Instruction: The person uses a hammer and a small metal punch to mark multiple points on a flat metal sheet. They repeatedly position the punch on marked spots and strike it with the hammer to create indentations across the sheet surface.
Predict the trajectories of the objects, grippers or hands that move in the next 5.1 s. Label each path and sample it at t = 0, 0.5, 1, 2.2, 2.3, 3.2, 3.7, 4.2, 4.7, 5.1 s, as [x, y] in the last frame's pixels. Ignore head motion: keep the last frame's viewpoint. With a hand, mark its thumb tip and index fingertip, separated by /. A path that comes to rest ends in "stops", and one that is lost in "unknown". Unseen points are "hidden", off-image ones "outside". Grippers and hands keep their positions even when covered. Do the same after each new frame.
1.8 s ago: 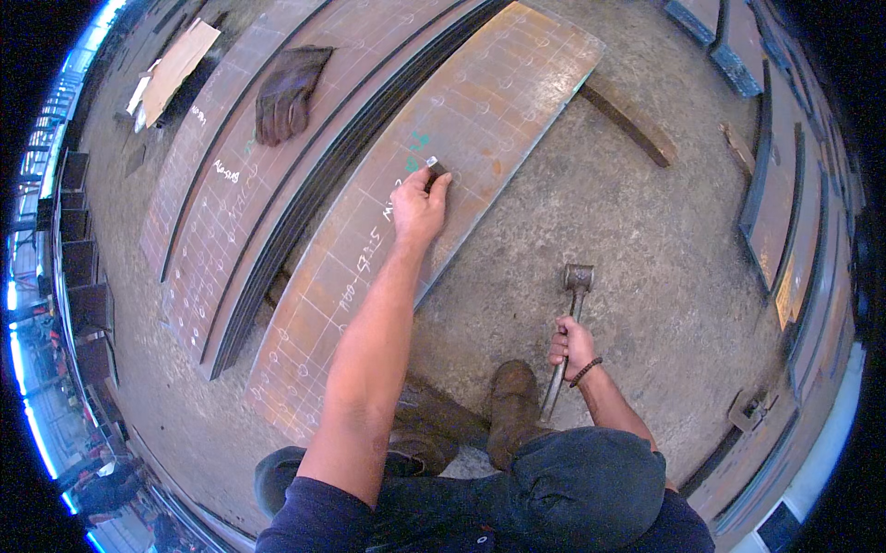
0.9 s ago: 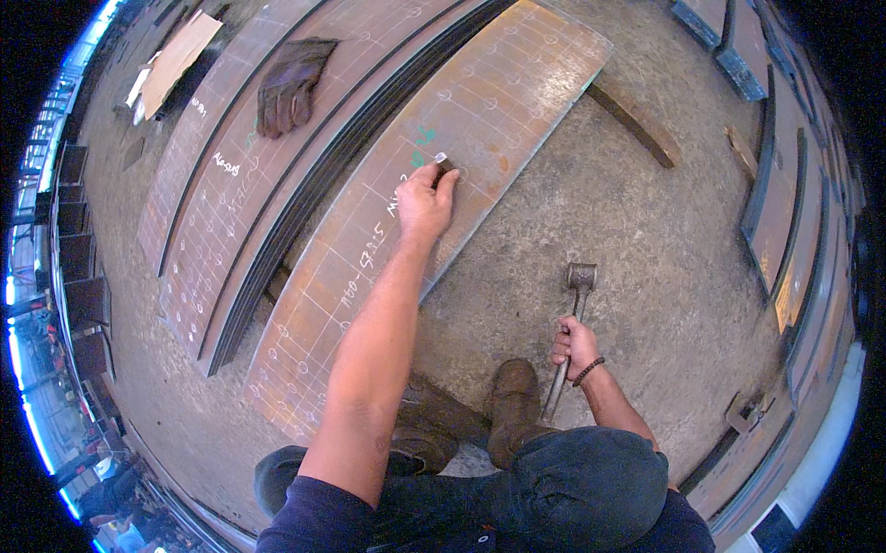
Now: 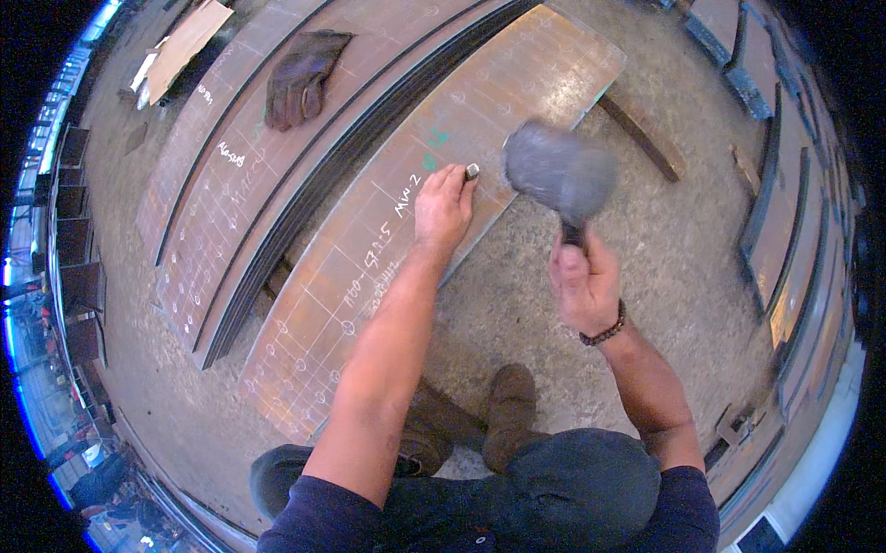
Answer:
small metal punch: [471, 171] [471, 174] [402, 131] hidden hidden hidden hidden hidden [417, 185] [438, 113]
steel hammer: [570, 214] [562, 251] [616, 312] [609, 316] [616, 324] [606, 246] [577, 234] [562, 237] [563, 242] [617, 207]
left hand: [472, 183]/[464, 170] [473, 182]/[465, 169] [418, 143]/[415, 151] [525, 383]/[508, 375] [548, 378]/[531, 370] [506, 349]/[507, 344] [498, 345]/[497, 340] [475, 353]/[469, 338] [428, 194]/[411, 186] [456, 118]/[443, 120]
right hand: [564, 254]/[557, 252] [556, 261]/[556, 290] [614, 307]/[611, 324] [598, 320]/[598, 332] [605, 331]/[607, 342] [616, 265]/[627, 243] [602, 240]/[606, 223] [576, 251]/[592, 234] [568, 261]/[587, 250] [617, 224]/[634, 222]

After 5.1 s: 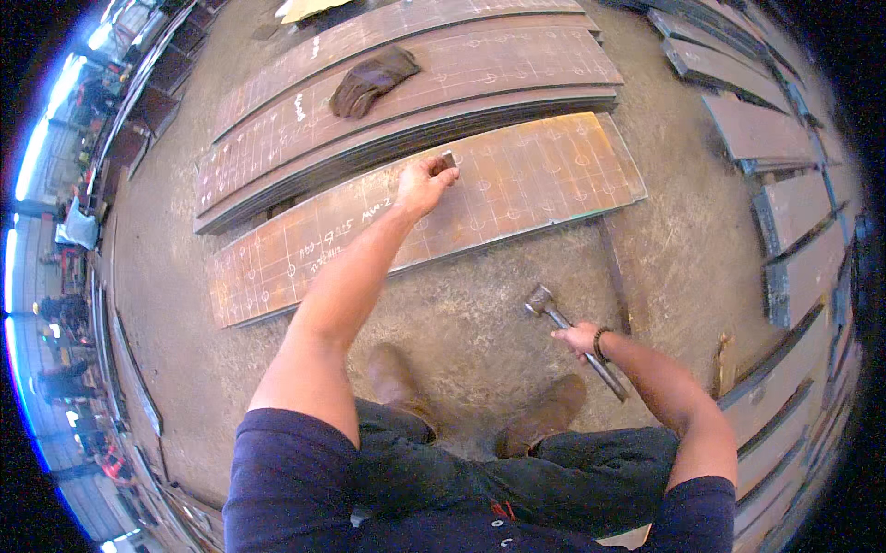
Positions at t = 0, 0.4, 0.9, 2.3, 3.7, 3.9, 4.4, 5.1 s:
small metal punch: [444, 163] [433, 150] [439, 150] [442, 148] [458, 153] [461, 154] [458, 174] [454, 202]
steel hammer: [562, 324] [565, 331] [566, 340] [563, 338] [539, 246] [516, 210] [497, 172] [551, 334]
left hand: [453, 174]/[447, 171] [448, 158]/[445, 157] [451, 158]/[446, 159] [452, 158]/[446, 156] [461, 162]/[456, 153] [461, 161]/[457, 152] [463, 164]/[460, 153] [464, 212]/[461, 208]
right hand: [552, 336]/[569, 345] [555, 342]/[569, 353] [554, 355]/[570, 369] [554, 356]/[568, 365] [532, 268]/[533, 286] [512, 224]/[517, 244] [491, 178]/[510, 201] [549, 338]/[557, 366]

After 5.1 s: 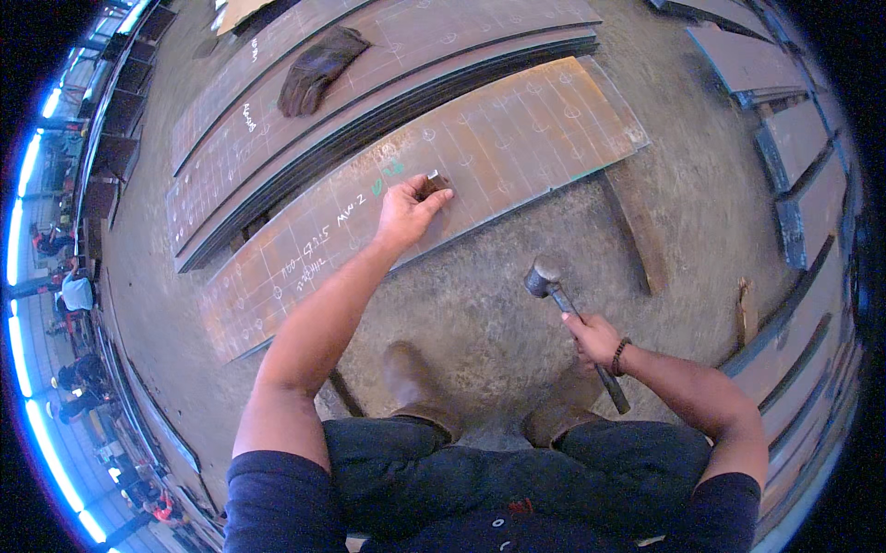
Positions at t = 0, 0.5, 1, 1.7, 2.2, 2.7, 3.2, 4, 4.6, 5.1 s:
small metal punch: [435, 184] [446, 187] [448, 187] [448, 185] [451, 186] [454, 187] [449, 169] [442, 142] [446, 144] [449, 142]
steel hammer: [566, 308] [571, 306] [572, 307] [571, 305] [571, 305] [571, 309] [538, 240] [577, 306] [577, 296] [576, 295]
left hand: [448, 193]/[444, 189] [459, 199]/[450, 195] [460, 201]/[448, 196] [460, 199]/[448, 195] [461, 200]/[450, 194] [462, 202]/[453, 194] [461, 211]/[460, 199] [460, 150]/[453, 152] stops
right hand: [565, 314]/[577, 342] [565, 309]/[577, 332] [566, 310]/[577, 334] [567, 308]/[578, 338] [566, 310]/[577, 332] [564, 315]/[581, 336] [532, 264]/[544, 260] [569, 309]/[587, 332] [571, 301]/[588, 326] [572, 302]/[589, 326]

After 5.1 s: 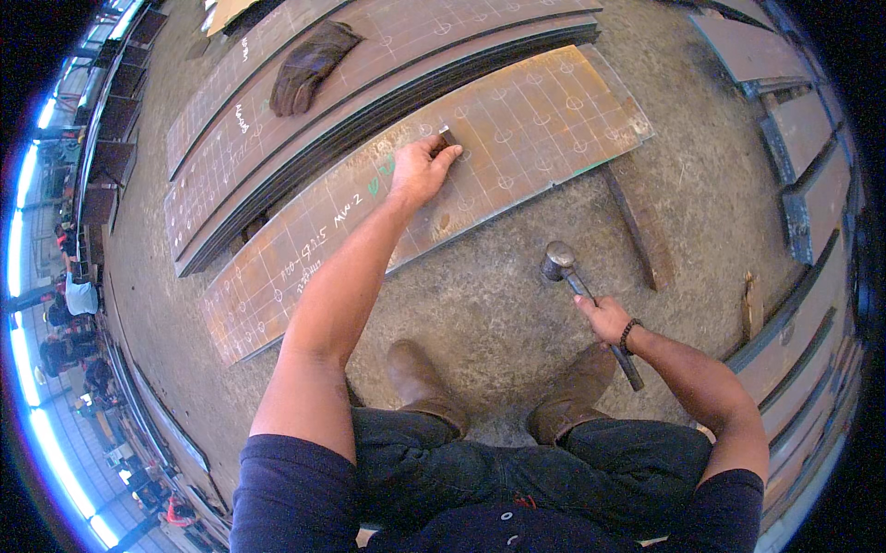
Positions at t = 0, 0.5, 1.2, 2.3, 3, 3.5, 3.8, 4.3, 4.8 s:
small metal punch: [447, 137] [446, 137] [450, 142] [446, 136] [483, 163] stops
steel hammer: [580, 290] [582, 291] [581, 295] [573, 253] [588, 295] stops
left hand: [460, 149]/[449, 150] [460, 148]/[449, 149] [462, 155]/[450, 155] [457, 148]/[450, 144] [495, 177]/[485, 178] stops
right hand: [576, 298]/[593, 322] [576, 296]/[594, 323] [576, 305]/[594, 322] [569, 268]/[586, 290] [578, 310]/[592, 330] stops

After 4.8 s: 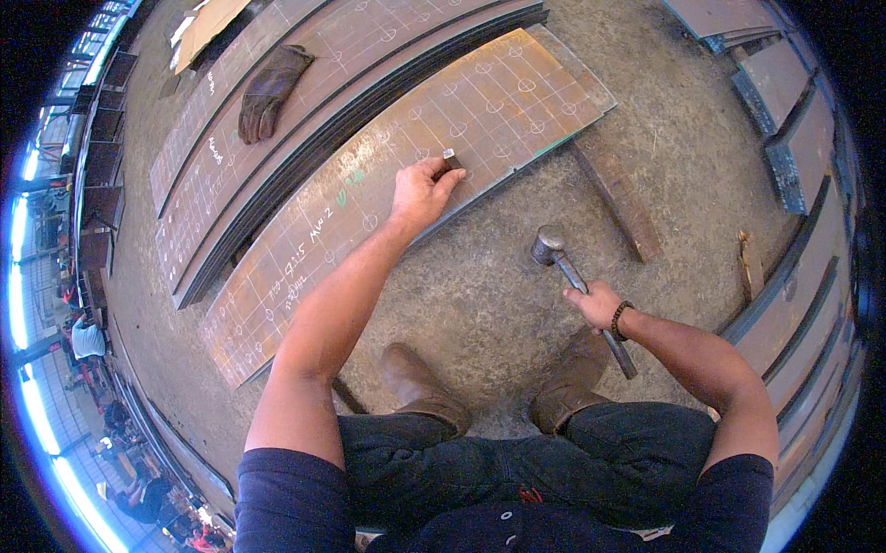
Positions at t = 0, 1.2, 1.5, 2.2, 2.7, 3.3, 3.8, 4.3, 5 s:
small metal punch: [450, 159] [446, 159] [447, 159] [460, 163] [447, 142] [432, 118] stops
steel hammer: [572, 276] [573, 275] [573, 275] [567, 263] [514, 190] [577, 277] stops
left hand: [459, 175]/[452, 173] [457, 174]/[450, 174] [458, 171]/[450, 173] [462, 180]/[457, 168] [462, 183]/[462, 169] [448, 126]/[443, 134] stops
right hand: [566, 293]/[582, 308] [565, 290]/[584, 307] [565, 290]/[583, 310] [561, 281]/[577, 294] [510, 204]/[539, 217] [566, 296]/[589, 306] stops

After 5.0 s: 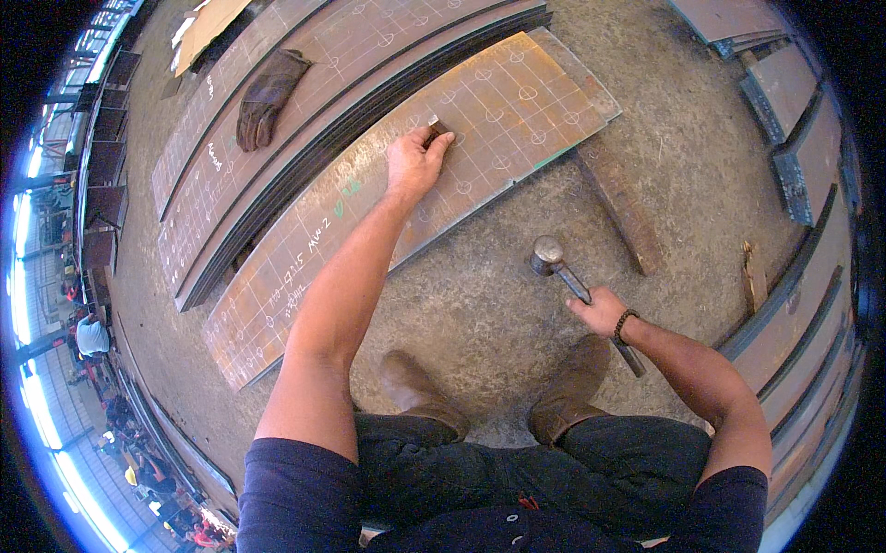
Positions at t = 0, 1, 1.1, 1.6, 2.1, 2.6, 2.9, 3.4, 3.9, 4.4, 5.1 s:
small metal punch: [436, 126] [455, 128] [457, 129] [482, 140] [479, 142] [481, 144] [482, 144] [484, 144] [486, 145] [482, 138] [475, 130]
steel hammer: [576, 285] [515, 157] [537, 175] [590, 270] [587, 271] [588, 268] [588, 269] [587, 268] [585, 268] [570, 212] [592, 263]
left hand: [450, 137]/[440, 140] [461, 141]/[453, 131] [462, 140]/[455, 129] [496, 155]/[486, 153] [493, 159]/[482, 156] [494, 158]/[482, 157] [492, 161]/[481, 159] [492, 161]/[482, 157] [494, 161]/[483, 158] [498, 165]/[492, 154] [488, 147]/[480, 147]
right hand: [567, 304]/[587, 315] [508, 160]/[533, 191] [538, 195]/[555, 226] [579, 288]/[597, 304] [578, 287]/[591, 305] [577, 285]/[591, 304] [578, 285]/[594, 305] [578, 285]/[594, 307] [576, 285]/[593, 305] [568, 238]/[576, 241] [579, 280]/[601, 299]

